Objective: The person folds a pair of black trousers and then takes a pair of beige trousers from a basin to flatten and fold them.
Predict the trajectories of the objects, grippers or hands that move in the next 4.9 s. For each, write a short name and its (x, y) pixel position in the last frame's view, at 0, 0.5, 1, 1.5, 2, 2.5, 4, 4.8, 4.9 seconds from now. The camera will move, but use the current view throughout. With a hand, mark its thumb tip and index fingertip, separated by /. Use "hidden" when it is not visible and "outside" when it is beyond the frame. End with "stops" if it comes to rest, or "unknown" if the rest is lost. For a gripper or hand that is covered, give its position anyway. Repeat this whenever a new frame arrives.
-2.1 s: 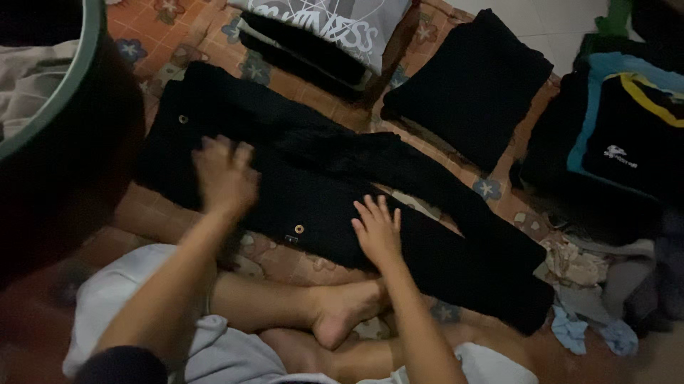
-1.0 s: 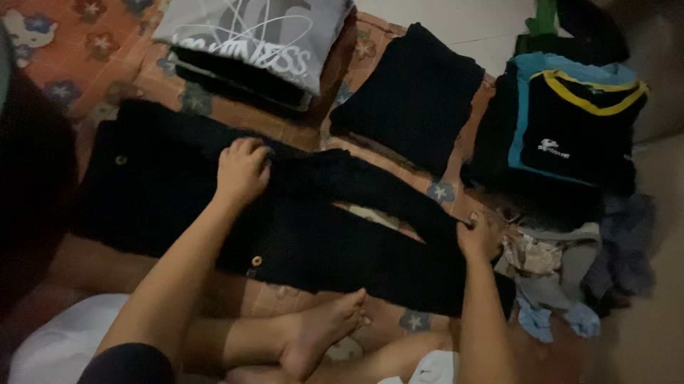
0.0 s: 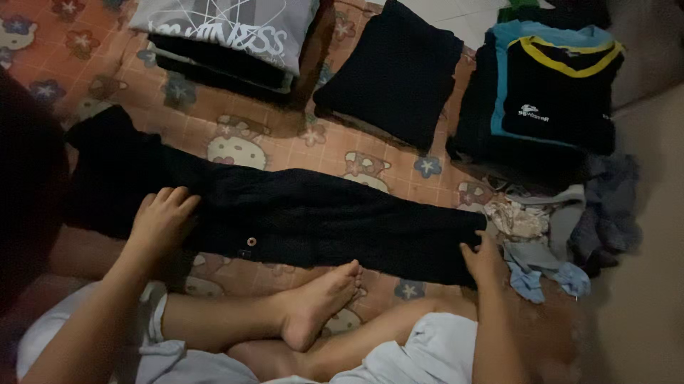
black trousers: (273, 213) (276, 207) (280, 208) (281, 210) (280, 218) (281, 207) (285, 222) (279, 219) (279, 222)
left hand: (195, 219)/(196, 199) (276, 233)/(281, 210) (269, 212)/(276, 202) (261, 211)/(273, 197) (264, 196)/(269, 185) (253, 252)/(260, 233) (396, 269)/(392, 240) (380, 316)/(393, 300) (397, 356)/(408, 338)
right hand: (463, 247)/(479, 235) (460, 246)/(469, 248) (462, 239)/(473, 239) (502, 238)/(512, 231) (505, 234)/(507, 233) (474, 259)/(471, 258) (398, 291)/(396, 271) (403, 266)/(389, 256) (378, 265)/(372, 253)

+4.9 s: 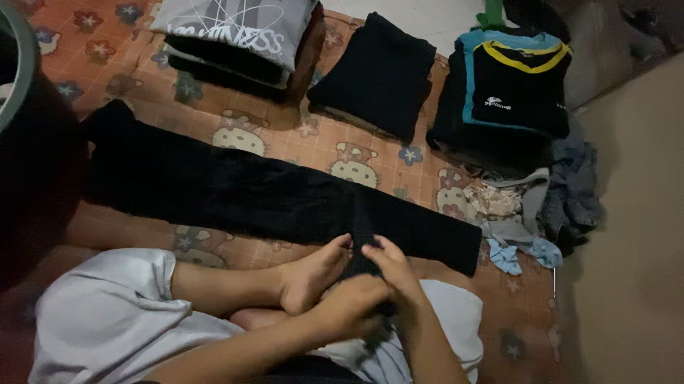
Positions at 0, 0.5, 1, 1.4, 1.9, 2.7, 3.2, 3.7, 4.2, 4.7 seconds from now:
black trousers: (276, 199) (271, 191) (282, 205) (279, 206) (273, 208) (269, 202) (268, 205) (246, 206) (265, 195) (269, 201)
left hand: (382, 314)/(391, 297) (304, 224)/(324, 209) (244, 217)/(230, 193) (214, 181)/(216, 172) (229, 168)/(230, 157) (238, 156)/(234, 145) (235, 158)/(232, 142) (301, 187)/(303, 181) (329, 239)/(343, 228) (188, 193)/(171, 196)
right hand: (365, 243)/(360, 234) (380, 317)/(370, 300) (463, 286)/(464, 280) (471, 272)/(469, 262) (461, 249)/(463, 242) (467, 239)/(474, 234) (462, 234)/(475, 233) (467, 233)/(483, 234) (423, 219)/(431, 211) (297, 237)/(299, 225)

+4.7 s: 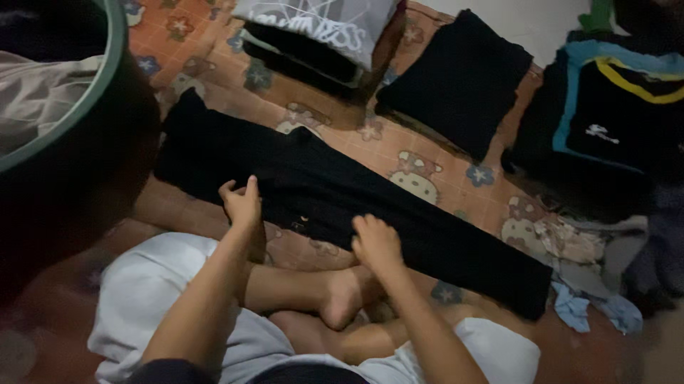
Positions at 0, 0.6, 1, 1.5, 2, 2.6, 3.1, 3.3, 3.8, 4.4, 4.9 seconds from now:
black trousers: (331, 197) (328, 198) (331, 197) (330, 195) (332, 198) (330, 191) (332, 192) (328, 194) (330, 195) (325, 200) (314, 198)
left hand: (253, 177)/(237, 177) (206, 177)/(192, 174) (184, 176)/(153, 175) (326, 229)/(328, 219) (323, 255)/(325, 246) (347, 242)/(356, 226) (367, 250)/(369, 245) (364, 259)/(366, 255) (340, 254)/(356, 235) (309, 233)/(299, 208) (269, 174)/(257, 150)
right hand: (355, 240)/(358, 228) (343, 240)/(335, 225) (344, 240)/(336, 231) (342, 220)/(343, 216) (339, 148)/(343, 148) (363, 159)/(370, 159) (386, 177)/(389, 176) (381, 175)/(385, 172) (351, 158)/(357, 154) (323, 145)/(329, 140) (296, 146)/(296, 133)

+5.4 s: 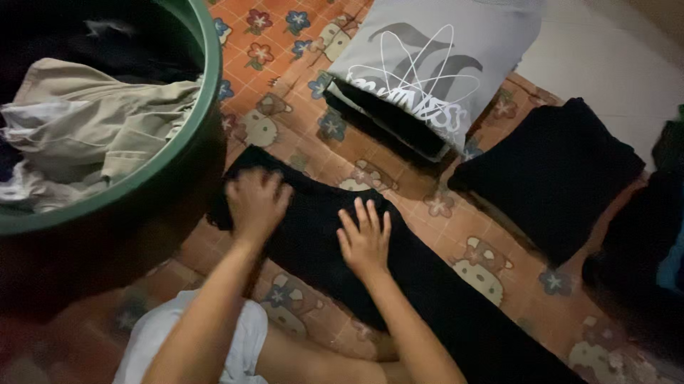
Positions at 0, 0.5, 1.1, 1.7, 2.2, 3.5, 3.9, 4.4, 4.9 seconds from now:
black trousers: (379, 261) (385, 258) (378, 262) (380, 261) (368, 259) (381, 255) (375, 249) (373, 249) (380, 252)
left hand: (297, 206)/(272, 162) (261, 155)/(243, 147) (343, 202)/(336, 173) (360, 202)/(372, 195) (360, 193)/(360, 182) (437, 365)/(465, 364) outside/(517, 375) outside/(506, 380) outside
right hand: (339, 230)/(341, 209) (309, 277)/(298, 252) (412, 243)/(418, 226) (424, 253)/(430, 249) (502, 309)/(507, 313) (482, 261)/(481, 261) (526, 314)/(532, 311) (511, 292)/(509, 292) (566, 340)/(569, 342)

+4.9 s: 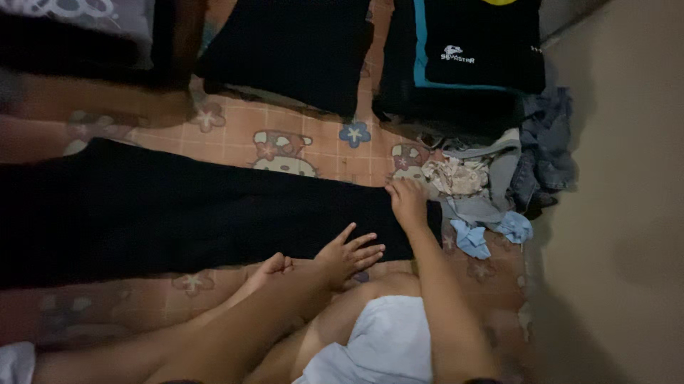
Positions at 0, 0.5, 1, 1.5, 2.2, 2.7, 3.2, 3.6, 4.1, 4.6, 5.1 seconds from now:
black trousers: (166, 213) (151, 219) (150, 224) (161, 216) (65, 237) (99, 206) (71, 225) (65, 229) (173, 226) (105, 233) (129, 223)
left hand: (360, 286)/(381, 254) (332, 230)/(337, 222) (210, 195)/(205, 164) (247, 244)/(246, 212) (121, 200)/(193, 200) (158, 211)/(150, 195) (203, 237)/(197, 203) (190, 252)/(168, 208) (244, 263)/(235, 231) (10, 209)/(113, 191) (88, 232)/(59, 208)
right hand: (387, 188)/(391, 187) (380, 184)/(387, 172) (355, 204)/(370, 183) (426, 216)/(446, 218) (182, 274)/(182, 227) (226, 242)/(228, 211) (214, 227)/(216, 201) (291, 210)/(316, 198) (385, 206)/(378, 196) (91, 225)/(103, 185) (177, 251)/(185, 212)

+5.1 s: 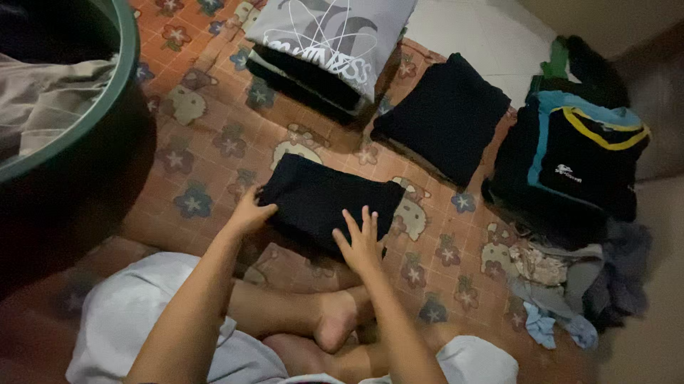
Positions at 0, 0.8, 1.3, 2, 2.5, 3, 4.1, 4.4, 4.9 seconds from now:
black trousers: (326, 205) (335, 206) (337, 198) (337, 198) (349, 208) (370, 215) (396, 210) (398, 207) (392, 202)
left hand: (276, 205)/(262, 184) (353, 258)/(354, 214) (333, 231)/(304, 190) (367, 274)/(388, 250) (373, 251)/(376, 222) (394, 209)/(429, 202) (342, 233)/(332, 223) (345, 226)/(335, 219) (357, 210)/(349, 196)
right hand: (334, 236)/(345, 213) (358, 206)/(355, 191) (301, 191)/(295, 171) (372, 202)/(377, 183) (388, 222)/(392, 223) (374, 236)/(394, 209) (406, 242)/(415, 239) (410, 235)/(423, 226) (395, 214)/(408, 198)

